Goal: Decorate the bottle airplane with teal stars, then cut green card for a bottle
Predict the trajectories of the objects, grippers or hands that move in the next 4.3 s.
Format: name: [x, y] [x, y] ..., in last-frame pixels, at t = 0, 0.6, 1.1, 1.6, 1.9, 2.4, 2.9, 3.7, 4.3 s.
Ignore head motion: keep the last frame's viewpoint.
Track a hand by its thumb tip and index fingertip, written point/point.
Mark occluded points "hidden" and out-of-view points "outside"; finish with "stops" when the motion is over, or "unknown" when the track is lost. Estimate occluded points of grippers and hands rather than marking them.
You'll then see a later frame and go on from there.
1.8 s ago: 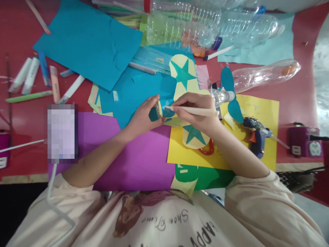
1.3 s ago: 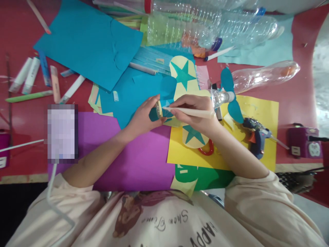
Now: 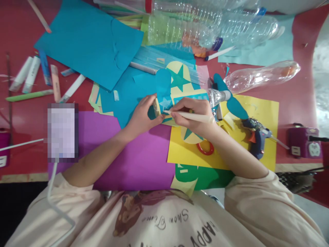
white paint marker: [190, 115] [190, 115] [190, 114] [198, 111] [195, 112] [195, 112] stops
right hand: [170, 114]/[171, 117] [170, 112]/[172, 115] [172, 110]/[174, 115] [174, 106]/[178, 112] [172, 110]/[176, 113] [172, 109]/[179, 113] [175, 107]/[179, 112] [175, 109]/[182, 114] [176, 108]/[183, 113]

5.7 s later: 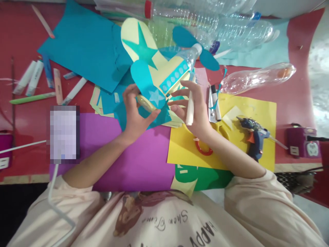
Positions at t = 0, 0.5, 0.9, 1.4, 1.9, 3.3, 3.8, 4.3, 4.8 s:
bottle airplane with teal stars: [170, 74] [157, 81] [168, 74] [161, 108] [152, 111] [149, 113] stops
white paint marker: [191, 107] [193, 100] [211, 89] [203, 96] hidden [198, 123] [197, 123] [204, 123] [209, 121]
left hand: [160, 111]/[142, 88] [170, 134]/[174, 107] [163, 132]/[171, 127] [151, 119]/[159, 112] [167, 126]/[174, 113] stops
right hand: [170, 108]/[178, 85] [166, 113]/[184, 79] [193, 88]/[199, 73] [184, 97]/[189, 84] unknown

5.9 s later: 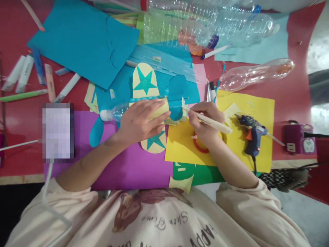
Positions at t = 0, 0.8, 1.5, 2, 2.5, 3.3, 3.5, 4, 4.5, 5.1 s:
white paint marker: [208, 120] [197, 129] [207, 124] [200, 116] [199, 122] [195, 127] [202, 125] [201, 116] [202, 119] [205, 122]
left hand: [165, 124]/[172, 113] [158, 119]/[171, 109] [158, 120]/[170, 113] [160, 123]/[170, 116] [160, 121]/[170, 114] [160, 120]/[171, 113] [159, 120]/[170, 113] [162, 123]/[171, 116] [162, 123]/[170, 114] [160, 121]/[172, 109]
right hand: [189, 110]/[190, 115] [179, 119]/[181, 124] [185, 116]/[186, 118] [182, 110]/[181, 111] [180, 114]/[179, 117] [176, 119]/[177, 123] [182, 116]/[181, 120] [184, 110]/[182, 110] [184, 111]/[183, 114] [186, 112]/[187, 117]

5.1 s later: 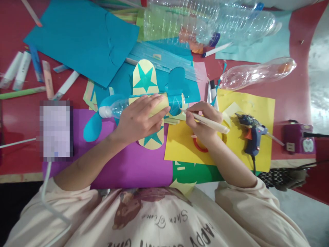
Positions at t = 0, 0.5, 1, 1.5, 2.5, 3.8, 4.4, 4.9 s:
white paint marker: [205, 121] [215, 122] [194, 119] [195, 120] [210, 122] [202, 117] stops
left hand: [160, 119]/[172, 108] [161, 119]/[171, 108] [162, 122]/[167, 112] [161, 121]/[170, 109] [161, 121]/[171, 109] [162, 124]/[169, 115] stops
right hand: [186, 111]/[186, 116] [192, 112]/[192, 118] [176, 114]/[175, 111] [179, 113]/[177, 114] [188, 113]/[190, 119] [183, 111]/[180, 113] [184, 110]/[182, 113] [186, 111]/[184, 114]

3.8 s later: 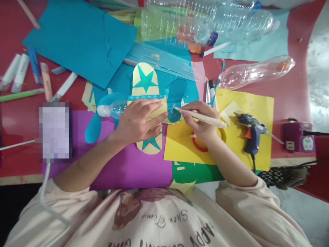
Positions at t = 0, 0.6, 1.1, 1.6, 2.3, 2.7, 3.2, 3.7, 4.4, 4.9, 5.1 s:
white paint marker: [200, 117] [201, 117] [202, 117] [208, 119] [209, 117] [209, 117] [209, 118] [209, 119] [194, 122] stops
right hand: [181, 111]/[179, 113] [183, 110]/[180, 113] [185, 111]/[183, 114] [186, 112]/[185, 117] [187, 111]/[186, 116] [188, 110]/[187, 115] [188, 110]/[188, 115] [185, 113]/[183, 114] [179, 116]/[176, 117] stops

